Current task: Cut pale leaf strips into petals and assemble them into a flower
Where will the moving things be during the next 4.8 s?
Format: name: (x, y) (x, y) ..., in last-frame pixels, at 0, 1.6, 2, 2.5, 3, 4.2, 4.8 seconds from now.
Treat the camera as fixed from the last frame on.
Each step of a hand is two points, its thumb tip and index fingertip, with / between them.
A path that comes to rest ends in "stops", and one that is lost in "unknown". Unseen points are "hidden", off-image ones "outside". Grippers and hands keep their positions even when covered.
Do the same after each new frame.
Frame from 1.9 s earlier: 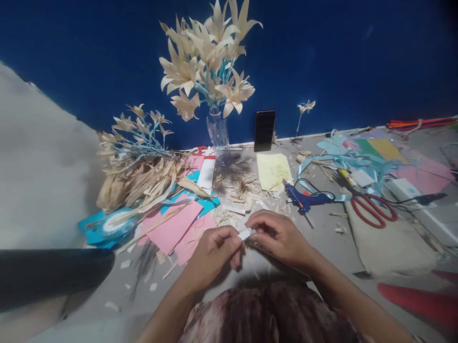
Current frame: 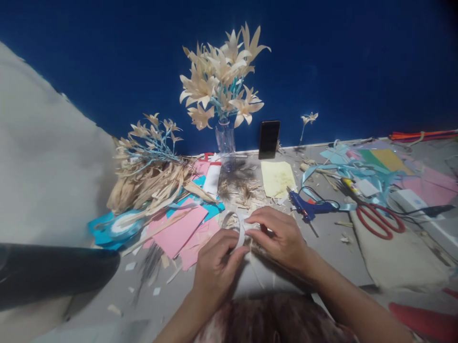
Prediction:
white tape roll: (233, 230) (231, 243) (230, 234) (236, 241) (240, 237) (250, 244) (240, 251)
small black-handled scissors: hidden (291, 238) (291, 238) (284, 241) (276, 236) (273, 237) (265, 240)
left hand: (244, 246)/(245, 252) (242, 235)/(232, 215) (241, 232)/(230, 212) (239, 230)/(233, 212) (254, 240)/(239, 211) (265, 251)/(253, 220) (245, 240)/(241, 223)
right hand: (248, 230)/(244, 226) (368, 215)/(378, 217) (342, 195)/(342, 200) (301, 248)/(300, 246) (290, 248)/(284, 233) (286, 244)/(287, 237) (276, 247)/(281, 244)

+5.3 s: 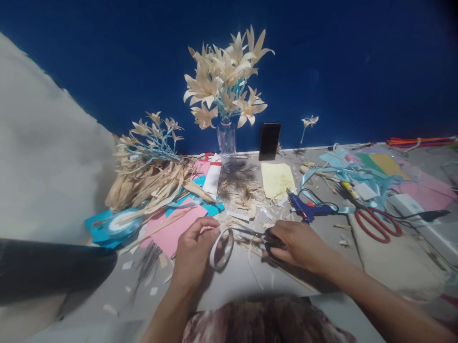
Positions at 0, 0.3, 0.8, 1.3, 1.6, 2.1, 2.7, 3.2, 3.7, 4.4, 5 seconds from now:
small black-handled scissors: (259, 237) (256, 235) (253, 243) (253, 239) (254, 242) (283, 244) stops
small piece of white tape: hidden hidden hidden (214, 225) (235, 228) (262, 223) (282, 229) (277, 232) (273, 234) stops
left hand: (220, 228)/(217, 227) (215, 227)/(211, 224) (228, 232)/(232, 232) (213, 218)/(212, 224) (233, 219)/(231, 230) (256, 216)/(250, 217) (282, 230)/(278, 234) (275, 232)/(274, 241) (268, 231)/(267, 240) (274, 233)/(273, 238) (276, 236)/(274, 239)
right hand: (271, 247)/(277, 243) (267, 243)/(273, 242) (264, 252)/(270, 248) (264, 245)/(266, 237) (266, 248)/(263, 243) (273, 228)/(273, 232) (288, 234)/(287, 239) (280, 236)/(282, 242) (290, 221)/(276, 228) (275, 228)/(278, 234) (276, 229)/(281, 234)

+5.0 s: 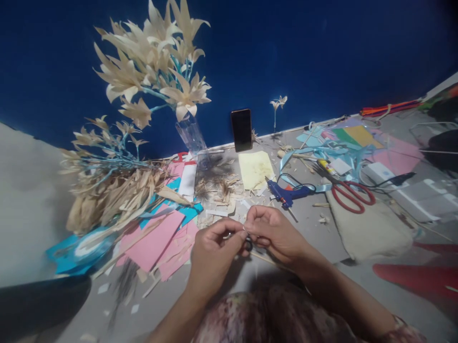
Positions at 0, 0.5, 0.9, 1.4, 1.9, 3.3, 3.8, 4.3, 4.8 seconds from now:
left hand: (247, 232)/(247, 236) (248, 232)/(247, 238) (249, 233)/(247, 239) (248, 234)/(247, 243) (246, 236)/(245, 241) (246, 236)/(245, 245) (243, 235)/(242, 242) (241, 235)/(239, 238) (233, 228)/(228, 233)
right hand: (244, 226)/(253, 229) (243, 227)/(251, 229) (243, 228)/(250, 229) (243, 230)/(250, 232) (242, 230)/(249, 233) (243, 232)/(249, 234) (241, 232)/(247, 235) (240, 229)/(245, 235) (251, 212)/(251, 221)

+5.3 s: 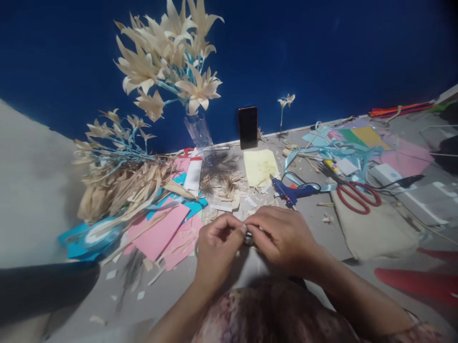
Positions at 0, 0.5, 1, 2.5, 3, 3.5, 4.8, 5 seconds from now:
small piece of white tape: (245, 226) (246, 230) (246, 232) (244, 233) stops
left hand: (245, 228)/(245, 237) (244, 231)/(245, 242) (246, 231)/(245, 242) (240, 230)/(242, 235) (240, 228)/(244, 235) (239, 233)/(243, 241) stops
right hand: (251, 226)/(245, 229) (251, 229)/(253, 234) (249, 232)/(252, 235) (250, 230)/(250, 240) (250, 228)/(249, 238) (249, 232)/(248, 243) stops

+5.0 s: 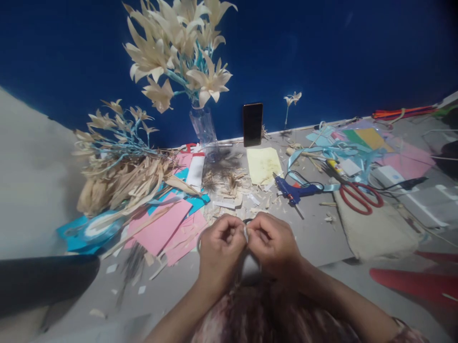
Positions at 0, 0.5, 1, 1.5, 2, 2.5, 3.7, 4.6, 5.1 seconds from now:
small piece of white tape: (246, 232) (248, 237) (247, 234) (249, 236) (247, 234) (243, 226) (241, 217) (238, 224) (238, 225)
left hand: (241, 228)/(244, 234) (247, 229)/(247, 234) (242, 230)/(246, 237) (246, 230)/(249, 235) (243, 229)/(247, 233) (237, 221)/(244, 225) (237, 216)/(242, 221) (232, 223)/(236, 232) (233, 224)/(236, 233)
right hand: (253, 229)/(252, 240) (254, 230)/(252, 242) (253, 231)/(252, 242) (256, 230)/(253, 240) (253, 229)/(252, 240) (249, 221)/(250, 234) (248, 213)/(245, 222) (244, 220)/(242, 230) (246, 220)/(243, 228)

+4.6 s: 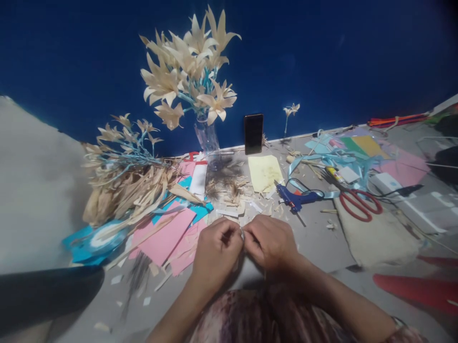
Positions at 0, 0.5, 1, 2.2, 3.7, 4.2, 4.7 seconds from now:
small piece of white tape: (243, 233) (243, 234) (245, 232) (256, 223) (358, 224) (365, 226) (429, 234)
left hand: (237, 232)/(241, 241) (238, 233)/(241, 242) (242, 228)/(246, 236) (247, 222)/(249, 234) (275, 217)/(280, 220) (326, 215)/(328, 219) (325, 214)/(325, 219)
right hand: (249, 229)/(247, 239) (250, 229)/(248, 237) (248, 225)/(247, 230) (267, 213)/(266, 218) (361, 224)/(359, 223) (368, 226)/(363, 225) (439, 236)/(437, 235)

